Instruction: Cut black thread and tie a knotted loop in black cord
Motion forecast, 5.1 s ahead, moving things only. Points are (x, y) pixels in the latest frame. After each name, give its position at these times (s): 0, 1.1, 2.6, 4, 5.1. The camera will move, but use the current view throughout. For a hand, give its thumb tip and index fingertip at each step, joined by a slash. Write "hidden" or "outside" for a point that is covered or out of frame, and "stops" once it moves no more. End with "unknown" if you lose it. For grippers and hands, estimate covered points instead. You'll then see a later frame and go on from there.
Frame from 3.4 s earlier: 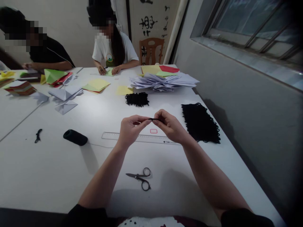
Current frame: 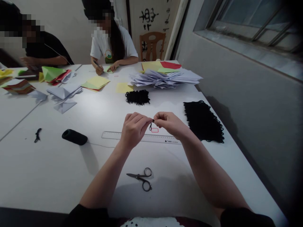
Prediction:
short black looped cord: (151, 122) (150, 121) (150, 118) (154, 124) (162, 121)
left hand: (150, 120)/(152, 122) (148, 119)/(149, 123) (148, 119)/(149, 119) (154, 122)/(155, 125) (157, 126)/(155, 130)
right hand: (155, 123)/(155, 124) (155, 115)/(154, 117) (151, 117)/(150, 118) (157, 118)/(159, 121) (171, 114)/(171, 116)

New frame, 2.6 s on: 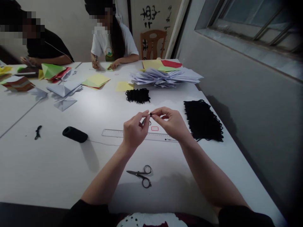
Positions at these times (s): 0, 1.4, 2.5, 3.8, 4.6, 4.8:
short black looped cord: (151, 115) (155, 122) (162, 119) (152, 123) (157, 117) (157, 117)
left hand: (149, 116)/(150, 117) (154, 120)/(155, 123) (158, 123)/(156, 128) (157, 121)/(156, 125) (155, 127)/(153, 129) (152, 128)/(150, 131)
right hand: (152, 115)/(151, 115) (158, 116)/(159, 119) (172, 111)/(172, 113) (152, 115)/(153, 118) (163, 103)/(162, 108) (164, 103)/(162, 108)

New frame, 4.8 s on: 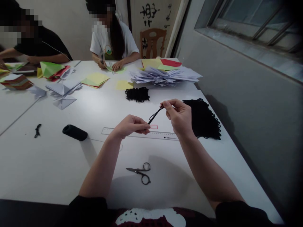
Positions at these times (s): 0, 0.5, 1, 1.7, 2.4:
short black looped cord: (155, 115) (153, 115) (148, 121) (139, 115) (147, 120)
left hand: (151, 126)/(149, 129) (149, 123)/(149, 116) (152, 119)/(151, 121) (142, 109)/(140, 112) (149, 115)/(148, 120)
right hand: (162, 101)/(161, 107) (156, 107)/(157, 111) (155, 107)/(149, 113) (139, 126)/(138, 126) (152, 134)/(150, 138)

